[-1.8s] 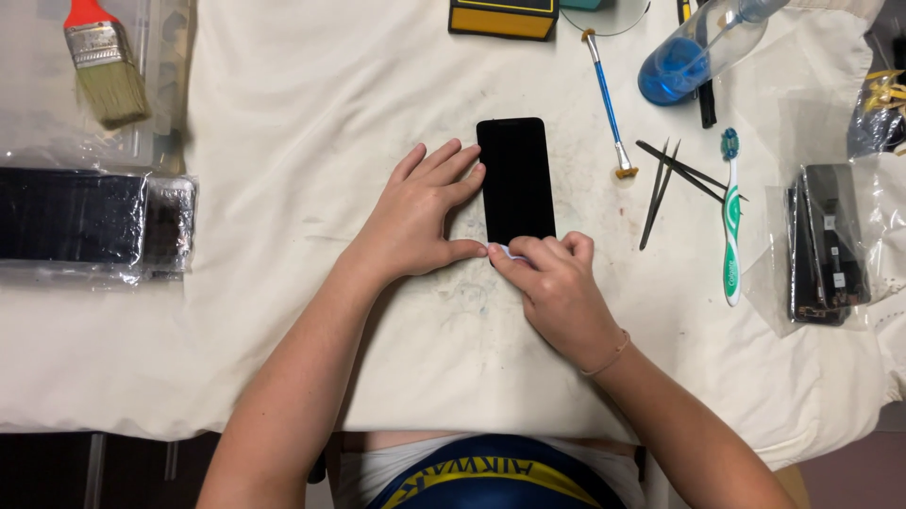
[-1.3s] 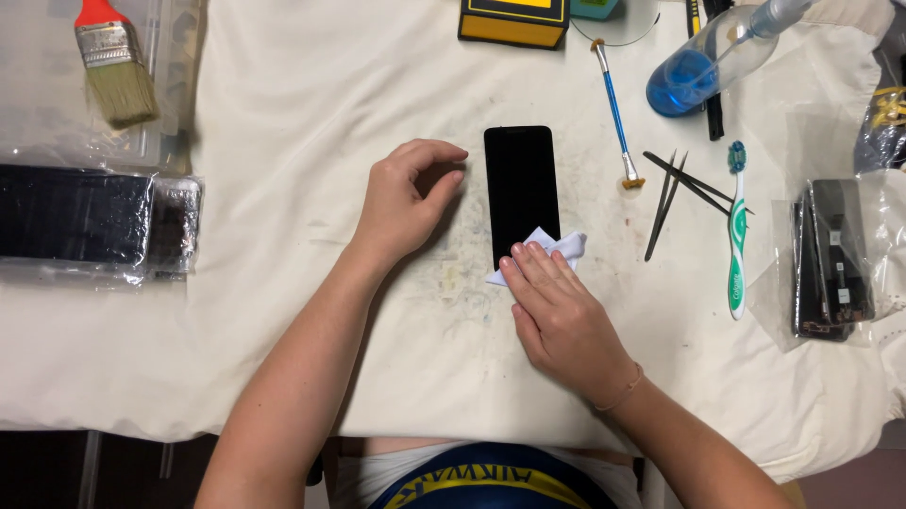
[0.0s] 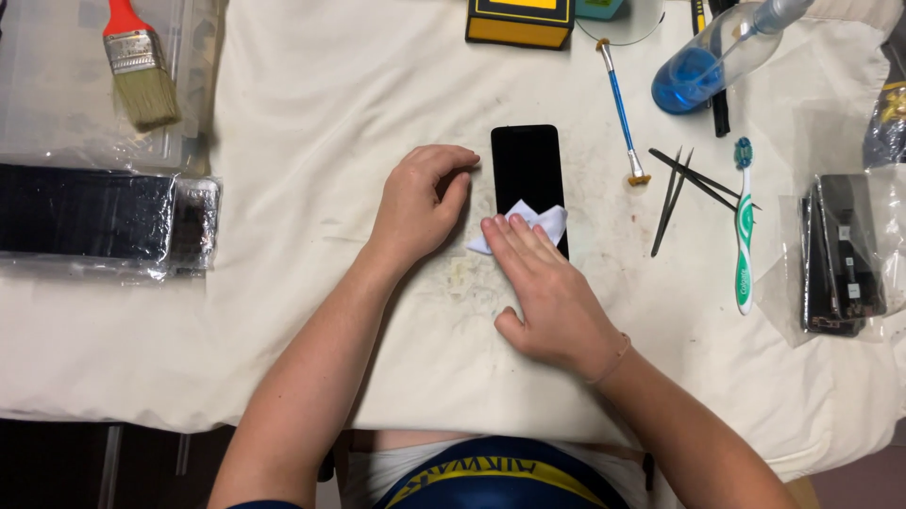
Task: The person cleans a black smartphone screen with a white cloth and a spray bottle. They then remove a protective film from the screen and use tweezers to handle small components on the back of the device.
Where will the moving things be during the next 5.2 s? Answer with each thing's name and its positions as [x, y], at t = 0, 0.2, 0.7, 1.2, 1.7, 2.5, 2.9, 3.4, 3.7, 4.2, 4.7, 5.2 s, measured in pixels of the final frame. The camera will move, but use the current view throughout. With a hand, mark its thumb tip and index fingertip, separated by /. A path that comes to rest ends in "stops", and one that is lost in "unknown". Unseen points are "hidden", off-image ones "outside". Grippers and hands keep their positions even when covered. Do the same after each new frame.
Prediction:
white cleaning cloth: [524, 225] [528, 231] [517, 148] [543, 133] [555, 242] [535, 136] [513, 144] [519, 261] [519, 232] [505, 137] [526, 188] [557, 233]
left hand: [461, 176]/[478, 161] [463, 176]/[478, 161] [505, 230]/[462, 124] [511, 268]/[473, 137] [511, 276]/[477, 144] [506, 275]/[474, 144] [503, 275]/[469, 130] [460, 229]/[473, 132] [458, 220]/[469, 131] [463, 227]/[461, 144] [463, 223]/[467, 161] [462, 225]/[469, 163]
right hand: [510, 311]/[482, 224] [524, 316]/[505, 240] [512, 216]/[491, 156] [544, 194]/[529, 132] [558, 320]/[537, 247] [517, 197]/[514, 134] [499, 211]/[485, 146] [522, 336]/[494, 269] [523, 297]/[498, 236] [497, 194]/[481, 138] [525, 249]/[505, 190] [563, 290]/[540, 232]

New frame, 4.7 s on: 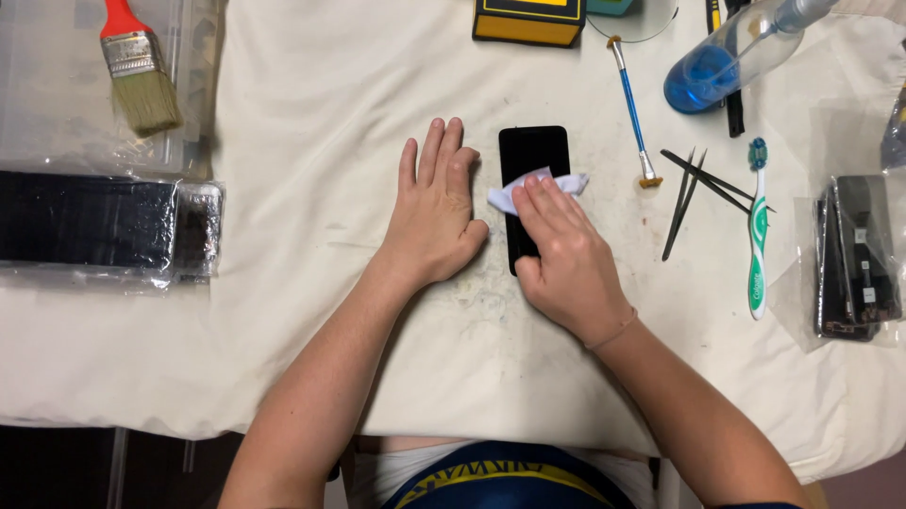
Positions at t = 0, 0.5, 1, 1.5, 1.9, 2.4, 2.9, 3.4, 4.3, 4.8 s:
white cleaning cloth: [535, 188] [567, 233] [559, 131] [570, 217] [594, 268] [609, 291] stops
black phone screen panel: [538, 198] [538, 198] [538, 198] [538, 198] [538, 198] [538, 198] [538, 198] [538, 198] [608, 155] [624, 114]
clear plastic sleeve: hidden hidden hidden hidden hidden [856, 215] [773, 260] [454, 246] [466, 282] [467, 287]
left hand: [471, 225]/[475, 160] [470, 226]/[477, 163] [472, 226]/[474, 161] [473, 227]/[476, 152] [525, 243]/[505, 178] [534, 263]/[534, 189] [559, 264]/[555, 194] [421, 148]/[436, 126] [442, 155]/[460, 142] [459, 165]/[470, 145]
right hand: [535, 251]/[514, 190] [573, 292]/[550, 233] [554, 183]/[539, 126] [568, 293]/[547, 221] [568, 329]/[570, 278] [871, 245]/outside [781, 311]/[771, 332] [550, 329]/[511, 322] [659, 127]/[608, 98] [648, 108]/[654, 84]

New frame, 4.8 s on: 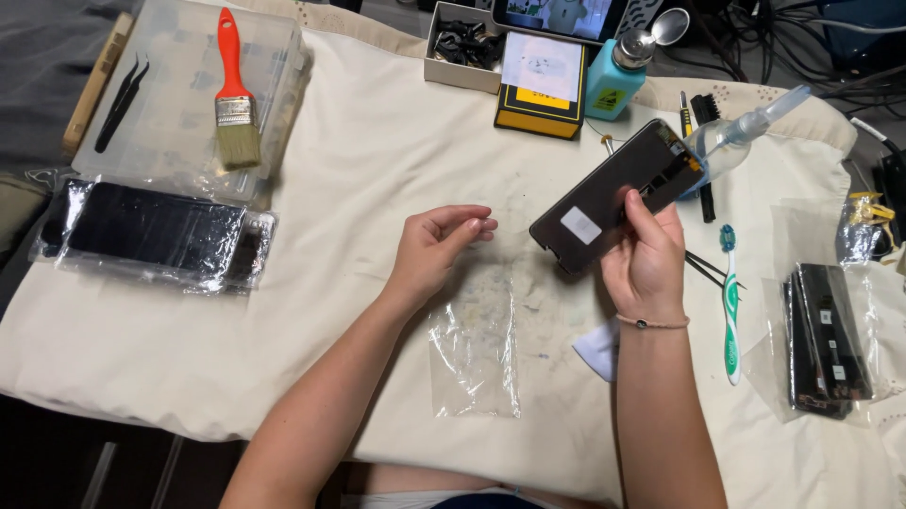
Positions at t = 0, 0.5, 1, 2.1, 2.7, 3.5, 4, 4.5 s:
black phone screen panel: [617, 198] [576, 165] [568, 181] [581, 180] [570, 192] [524, 198] stops
left hand: [477, 224]/[488, 209] [495, 237]/[500, 214] [505, 240]/[512, 221] [504, 257]/[511, 229] [509, 253]/[513, 229] [495, 237]/[501, 227] [497, 240]/[500, 224] [485, 229]/[494, 223]
right hand: [634, 194]/[639, 176] [581, 163]/[596, 144] [573, 183]/[593, 148] [595, 181]/[609, 152] [572, 190]/[585, 155] [532, 209]/[538, 166] [515, 213]/[522, 190] [510, 223]/[529, 202]

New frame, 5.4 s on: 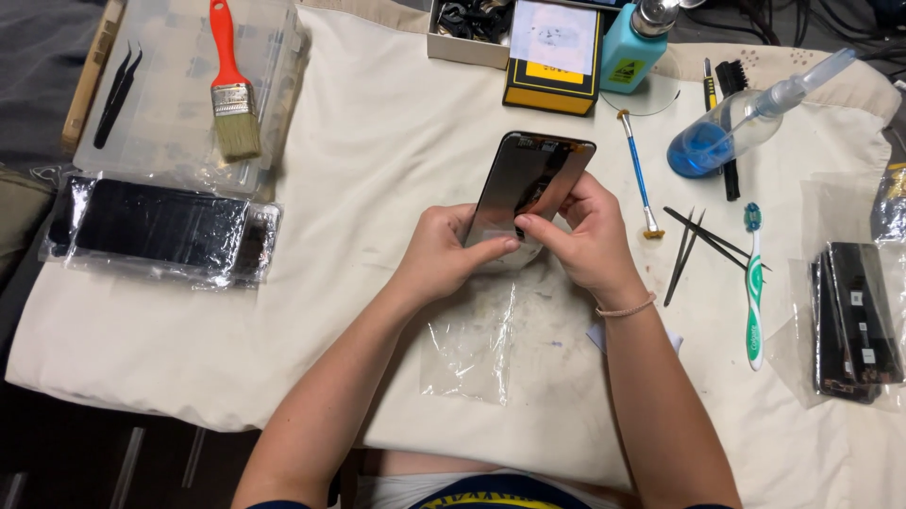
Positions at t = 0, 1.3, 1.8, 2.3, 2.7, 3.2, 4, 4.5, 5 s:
black phone screen panel: [528, 194] [493, 237] [532, 285] [541, 329] [556, 370] [461, 297] [457, 299] [467, 317] [457, 295]
clear plastic sleeve: [474, 314] [487, 254] [530, 315] [542, 348] [564, 350] [459, 277] [459, 290] [472, 305] [457, 295]
left hand: [524, 248]/[519, 233] [517, 241]/[524, 223] [519, 255]/[523, 238] [457, 268]/[459, 244] [482, 263]/[476, 239] [435, 258]/[434, 206] [408, 269]/[421, 252] [408, 276]/[443, 290] [425, 270]/[383, 211]
right hand: [520, 218]/[534, 208] [524, 243]/[517, 207] [560, 242]/[571, 219] [563, 250]/[575, 239] [573, 295]/[599, 185] [517, 251]/[536, 181] [502, 247]/[506, 221] [510, 280]/[511, 294] [524, 282]/[496, 255]

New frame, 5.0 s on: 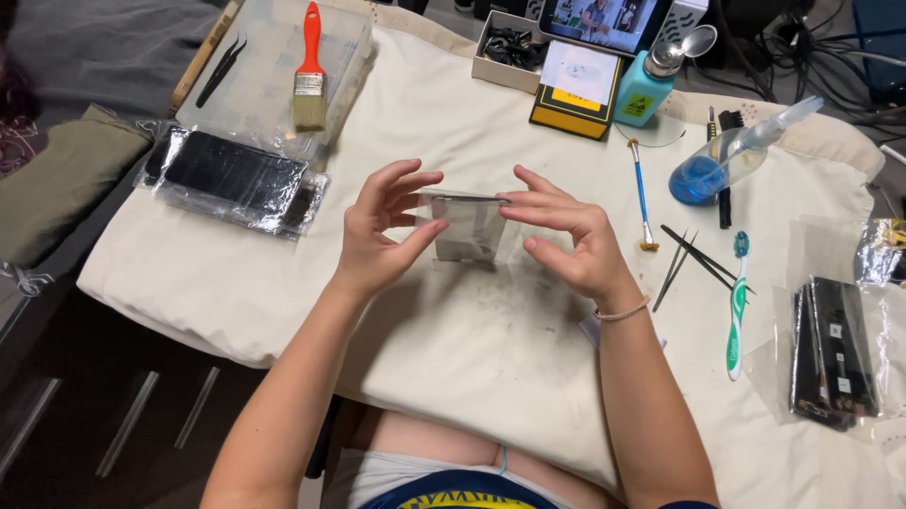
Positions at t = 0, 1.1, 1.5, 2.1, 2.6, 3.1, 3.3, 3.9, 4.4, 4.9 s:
black phone screen panel: [467, 228] [467, 226] [446, 211] [186, 146] [216, 174] [226, 169] stops
clear plastic sleeve: [467, 228] [471, 226] [449, 210] [189, 143] [219, 175] [228, 170] [229, 173] stops
left hand: [443, 221]/[418, 163] [433, 235]/[434, 218] [419, 235]/[416, 210] [168, 172]/[167, 174] [199, 201]/[221, 194] [221, 207]/[237, 198] [223, 214]/[237, 197] [361, 198]/[368, 158] [549, 228]/[527, 236] [548, 232]/[538, 218]
right hand: [523, 241]/[503, 213] [537, 252]/[526, 248] [538, 230]/[523, 213] [535, 227]/[525, 207] [537, 229]/[526, 207] [532, 232]/[523, 209] [532, 232]/[522, 211] [539, 215]/[529, 234] [555, 82]/[571, 50] [562, 32]/outside

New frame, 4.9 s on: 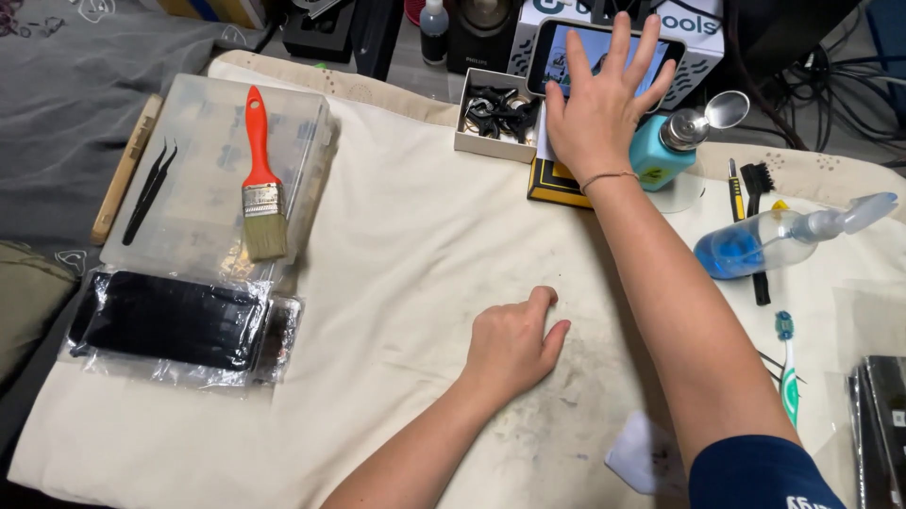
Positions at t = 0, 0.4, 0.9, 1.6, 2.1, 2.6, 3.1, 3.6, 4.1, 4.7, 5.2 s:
phone screen in clear bag: [886, 424] [886, 424] [886, 424] [896, 406] [895, 398] [886, 393] outside [835, 400] [600, 304] [594, 283] [605, 325]
left hand: [559, 322]/[546, 304] [556, 319]/[544, 297] [557, 321]/[541, 294] [545, 306]/[536, 288] [550, 317]/[542, 293] [551, 318]/[544, 294] [551, 318]/[543, 295] [597, 376]/[595, 350] [555, 315]/[566, 302] [542, 331]/[548, 315] [564, 334]/[567, 338]
right hand: [552, 84]/[568, 36] [551, 86]/[558, 65] [598, 307]/[615, 270] [845, 372]/outside [880, 375]/outside [850, 368]/[881, 377] [858, 368]/outside [768, 384]/[835, 369] [607, 322]/[678, 288] [602, 302]/[603, 289] [626, 327]/[653, 268]

